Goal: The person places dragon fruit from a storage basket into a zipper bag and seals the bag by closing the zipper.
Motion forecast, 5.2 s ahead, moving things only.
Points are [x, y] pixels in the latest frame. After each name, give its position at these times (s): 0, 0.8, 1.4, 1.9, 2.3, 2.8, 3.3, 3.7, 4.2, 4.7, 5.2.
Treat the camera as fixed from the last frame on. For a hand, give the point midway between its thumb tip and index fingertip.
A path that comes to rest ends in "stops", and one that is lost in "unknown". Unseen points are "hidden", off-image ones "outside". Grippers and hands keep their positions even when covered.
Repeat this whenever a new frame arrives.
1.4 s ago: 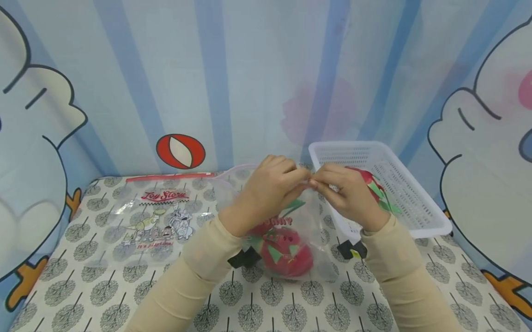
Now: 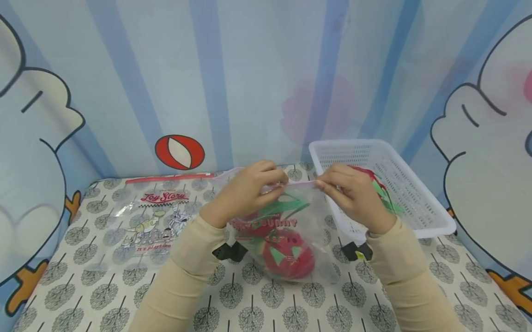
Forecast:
left hand: [284, 187] [271, 190] [272, 194] [271, 193] [269, 194] [261, 195] [250, 195] [243, 196] [230, 198] [222, 199] [216, 187]
right hand: [312, 184] [319, 185] [311, 185] [313, 187] [312, 190] [328, 189] [332, 187] [333, 188] [336, 186] [333, 183] [324, 176]

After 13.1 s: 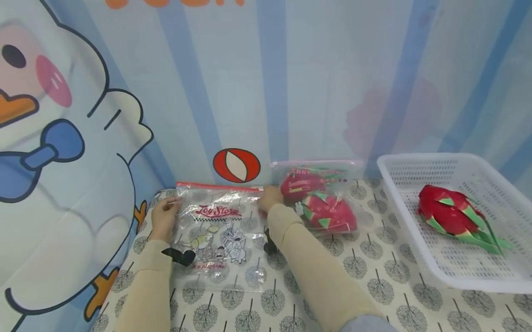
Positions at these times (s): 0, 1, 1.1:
right hand: [263, 197] [259, 188] [259, 186]

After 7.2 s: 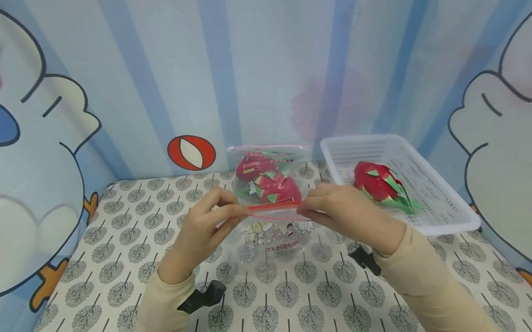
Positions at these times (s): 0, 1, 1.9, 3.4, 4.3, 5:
red-zip Toy Story bag: [273, 240] [260, 259] [273, 244] [265, 244] stops
left hand: [248, 212] [251, 216] [252, 227] [262, 206] [258, 205] [256, 204]
right hand: [298, 212] [278, 239] [283, 234] [282, 230] [276, 226] [277, 224]

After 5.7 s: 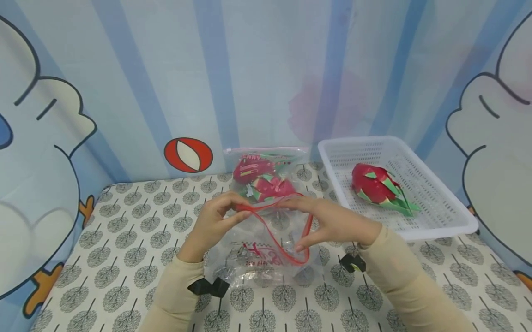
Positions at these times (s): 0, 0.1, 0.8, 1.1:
right hand: [283, 222] [284, 221] [301, 203] [312, 196]

